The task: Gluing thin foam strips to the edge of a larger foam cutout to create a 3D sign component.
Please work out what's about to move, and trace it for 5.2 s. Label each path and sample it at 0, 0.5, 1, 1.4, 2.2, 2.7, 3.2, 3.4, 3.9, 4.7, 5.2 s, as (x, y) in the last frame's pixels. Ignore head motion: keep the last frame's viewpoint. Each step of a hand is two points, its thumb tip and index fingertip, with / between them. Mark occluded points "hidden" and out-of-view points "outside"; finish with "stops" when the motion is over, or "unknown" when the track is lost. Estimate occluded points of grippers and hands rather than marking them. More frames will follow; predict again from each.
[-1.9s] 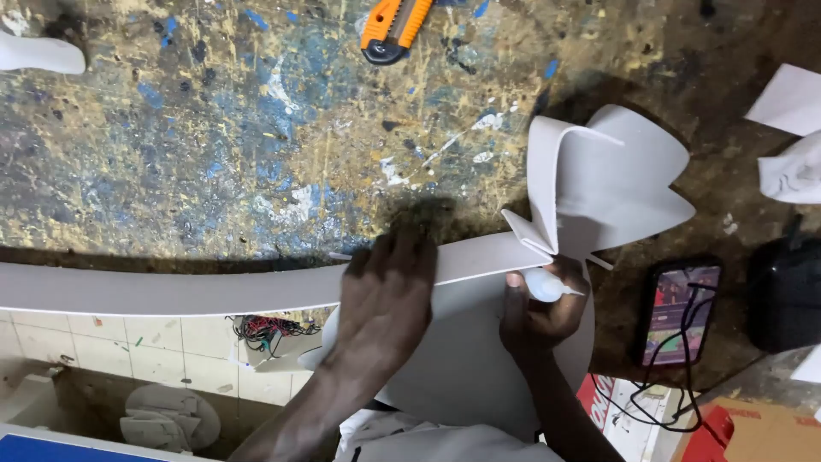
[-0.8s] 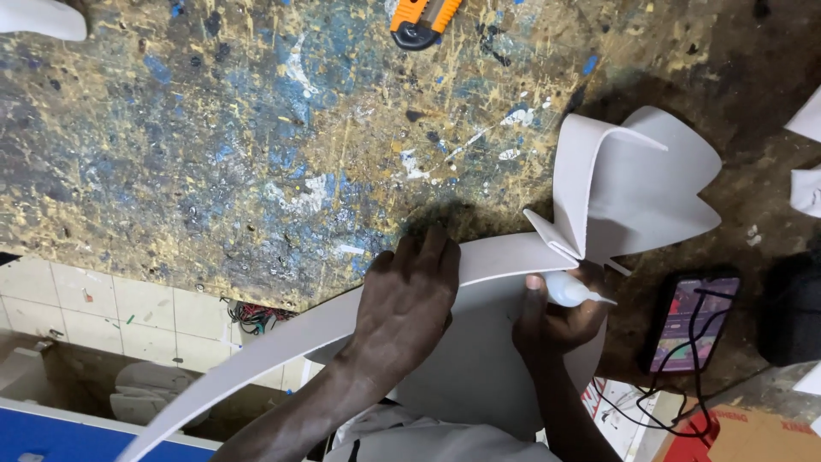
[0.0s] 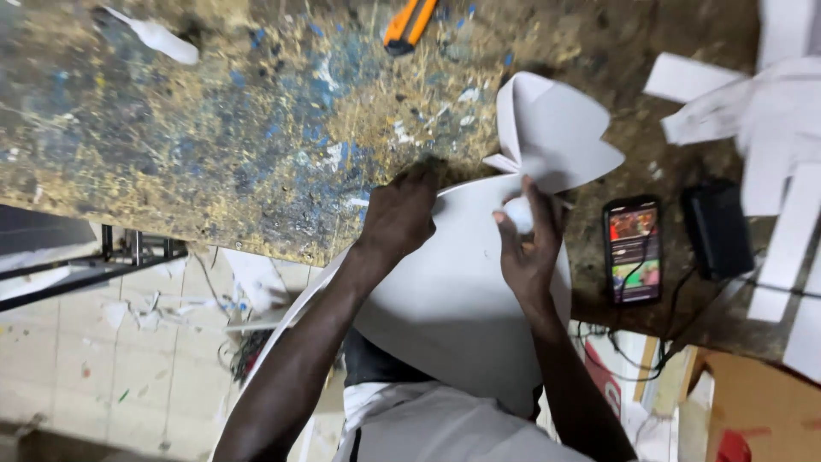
small white glue bottle: (520, 214) (531, 234) (499, 231) (491, 229) (491, 231) (502, 232) (499, 231) (512, 230) (516, 227) (557, 169) (561, 158)
left hand: (417, 208)/(435, 182) (420, 211)/(436, 181) (420, 207)/(440, 182) (422, 204)/(438, 180) (426, 210)/(435, 180) (430, 205)/(435, 184) (430, 206)/(437, 181) (430, 210)/(437, 183) (435, 207)/(441, 185) (429, 217)/(444, 178) (433, 216)/(443, 179)
right hand: (502, 212)/(524, 182) (517, 241)/(535, 220) (480, 233)/(499, 214) (473, 233)/(489, 218) (474, 232)/(489, 221) (484, 231)/(501, 219) (480, 232)/(499, 220) (494, 229)/(510, 218) (497, 229)/(516, 218) (548, 175)/(569, 157) (547, 187)/(604, 161)

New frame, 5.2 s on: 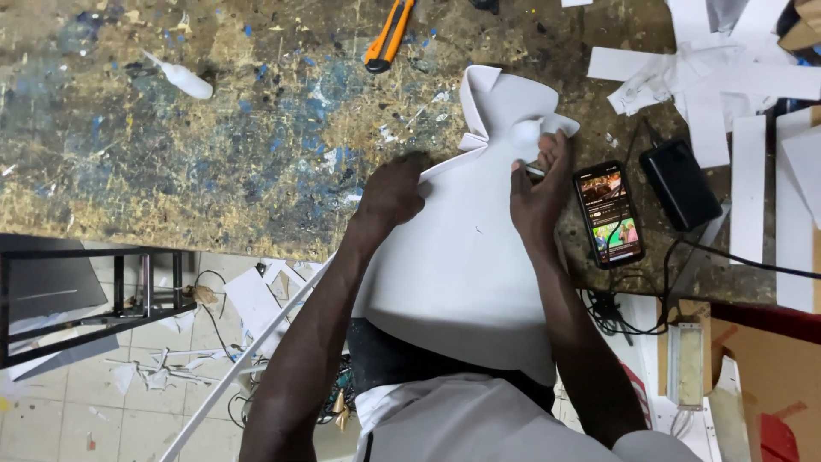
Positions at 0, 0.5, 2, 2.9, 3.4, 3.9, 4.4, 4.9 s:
long white foam strip: (321, 273) (316, 291) (342, 235) (316, 303) (322, 294) (326, 287) (325, 290) (323, 295)
large white bag-shaped foam cutout: (467, 236) (454, 242) (437, 214) (456, 256) stops
left hand: (422, 196)/(428, 165) (423, 197)/(421, 165) (396, 209)/(408, 193) (413, 205)/(414, 172) (415, 207)/(417, 174) (413, 209)/(416, 176) (414, 207)/(416, 176) (415, 200)/(419, 174)
right hand: (520, 162)/(564, 130) (459, 168)/(454, 161) (456, 158)/(445, 160) (460, 169)/(440, 167) stops

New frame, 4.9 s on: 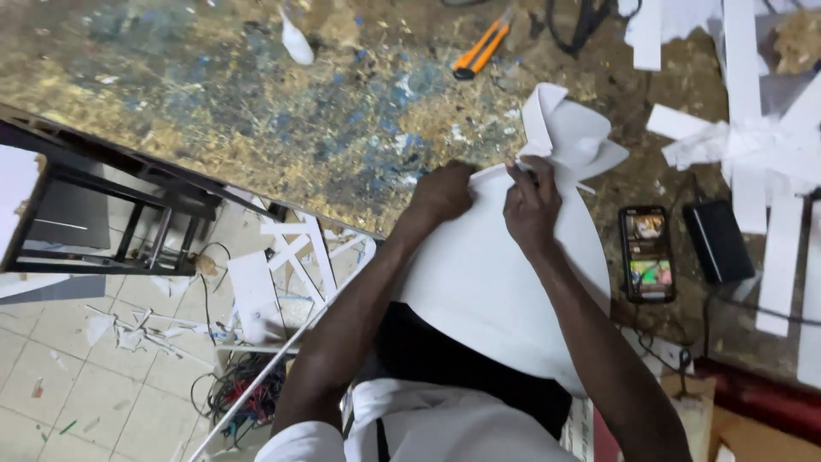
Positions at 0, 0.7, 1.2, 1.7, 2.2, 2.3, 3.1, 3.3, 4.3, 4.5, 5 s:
long white foam strip: (362, 266) (316, 299) (344, 259) (359, 239) (382, 200) (384, 197) (392, 186) (389, 189) (382, 207) (379, 210) (364, 221)
large white bag-shaped foam cutout: (498, 259) (500, 248) (500, 243) (497, 234) (499, 208) (500, 206) (503, 189) (502, 194) (505, 209) (507, 214) (513, 214)
left hand: (470, 197)/(476, 176) (491, 164)/(475, 184) (492, 160)/(478, 182) (491, 170)/(478, 185) (501, 143)/(483, 162) (502, 143)/(482, 158) (488, 165)/(465, 180) (486, 168)/(466, 182) (483, 158)/(469, 167) (484, 163)/(470, 163) (486, 171)/(469, 174)
right hand: (523, 178)/(507, 167) (524, 175)/(507, 164) (524, 173)/(507, 159) (517, 176)/(505, 160) (512, 184)/(521, 170) (518, 182)/(520, 177) (529, 165)/(523, 165) (533, 171)/(523, 165) (513, 188)/(496, 177) (501, 191)/(490, 180) (549, 167)/(556, 156)

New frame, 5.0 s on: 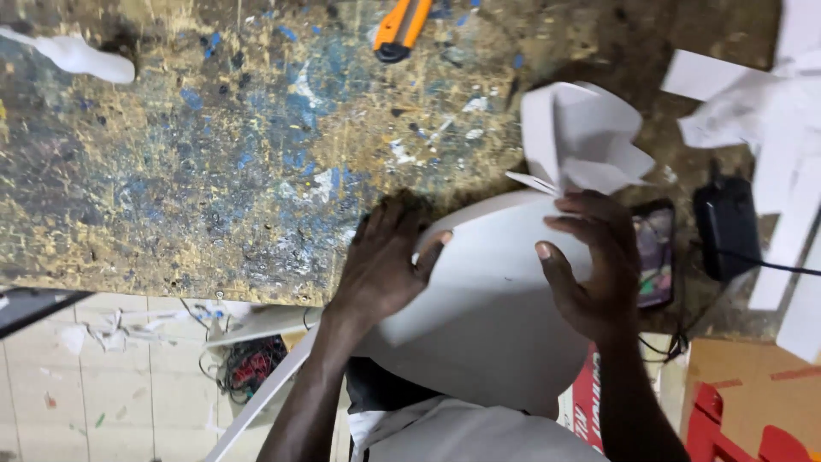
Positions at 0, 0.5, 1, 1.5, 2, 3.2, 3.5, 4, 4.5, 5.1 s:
long white foam strip: (305, 349) (305, 359) (304, 357) (305, 349) (305, 353) (309, 357) (309, 367) (311, 369) (312, 390) (318, 389)
large white bag-shaped foam cutout: (494, 285) (505, 296) (498, 300) (492, 317) (490, 319) (495, 311) (496, 327) (516, 298) (520, 300) (520, 303)
small white glue bottle: (595, 176) (601, 181) (551, 271) (502, 280) (496, 281) (531, 270) (504, 288) (608, 250) (585, 194) (585, 187)
left hand: (452, 235)/(428, 214) (459, 235)/(436, 219) (461, 234)/(437, 216) (463, 231)/(437, 228) (466, 234)/(435, 242) (459, 236)/(429, 245) (466, 238)/(433, 252) (468, 237)/(436, 242) (479, 238)/(442, 235) (476, 242)/(440, 240)
right hand: (540, 245)/(548, 223) (580, 189)/(623, 170) (533, 280)/(553, 254) (479, 281)/(491, 265) (473, 283)/(484, 269) (510, 268)/(527, 257) (480, 285)/(494, 276) (596, 255)/(623, 244) (559, 198)/(581, 174) (570, 246)/(571, 237)

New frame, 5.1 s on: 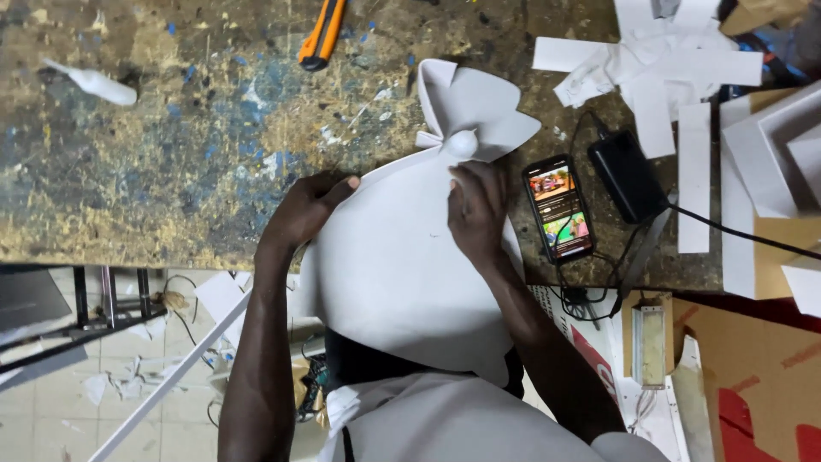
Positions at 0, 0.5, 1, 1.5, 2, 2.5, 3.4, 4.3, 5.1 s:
long white foam strip: (244, 305) (241, 287) (222, 267) (248, 275) (253, 273) (260, 268) (261, 270) (264, 300) (251, 310)
large white bag-shaped foam cutout: (426, 239) (390, 249) (364, 232) (365, 237) (365, 231) (364, 228) (370, 234) (404, 234) (406, 236)
left hand: (365, 174)/(357, 195) (357, 177)/(351, 202) (339, 186)/(342, 186) (320, 249)/(324, 201) (318, 246)/(326, 214) (320, 233)/(329, 204) (323, 237)/(331, 212) (321, 227)/(328, 195) (320, 225)/(330, 198)
right hand: (454, 180)/(448, 169) (373, 177)/(352, 171) (368, 170)/(355, 166) (384, 183)/(375, 179) (384, 185)/(373, 181) (383, 184)/(375, 182) (384, 187)/(373, 182) (380, 187)/(371, 184) (370, 189)/(373, 176)

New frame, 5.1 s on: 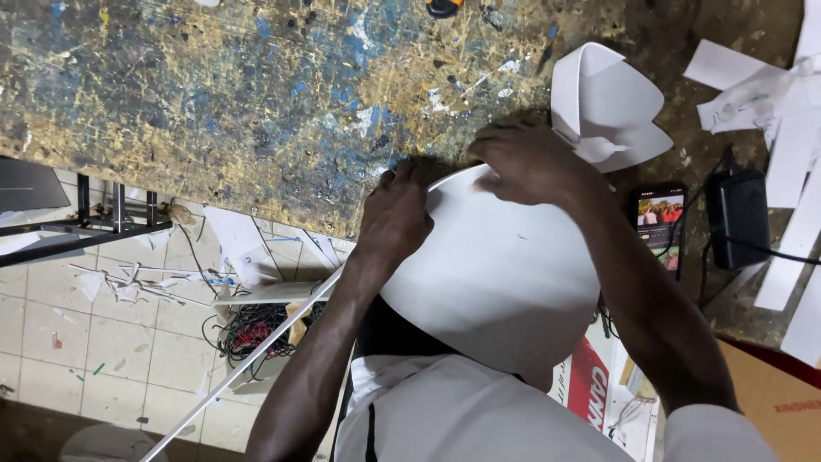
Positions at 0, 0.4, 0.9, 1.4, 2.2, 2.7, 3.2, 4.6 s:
long white foam strip: (328, 284) (328, 292) (319, 305) (318, 302) (314, 319) (315, 317) (316, 310) (329, 260)
left hand: (416, 208)/(427, 178) (420, 208)/(434, 172) (423, 208)/(438, 170) (424, 206)/(441, 169) (417, 205)/(443, 163) (417, 202)/(443, 166) (415, 205)/(442, 164) (437, 167)/(457, 132)
right hand: (479, 182)/(481, 166) (476, 161)/(480, 169) (474, 159)/(477, 171) (473, 162)/(474, 173) (470, 166)/(472, 168) (475, 167)/(474, 165) (475, 163)/(470, 166) (514, 142)/(504, 140)

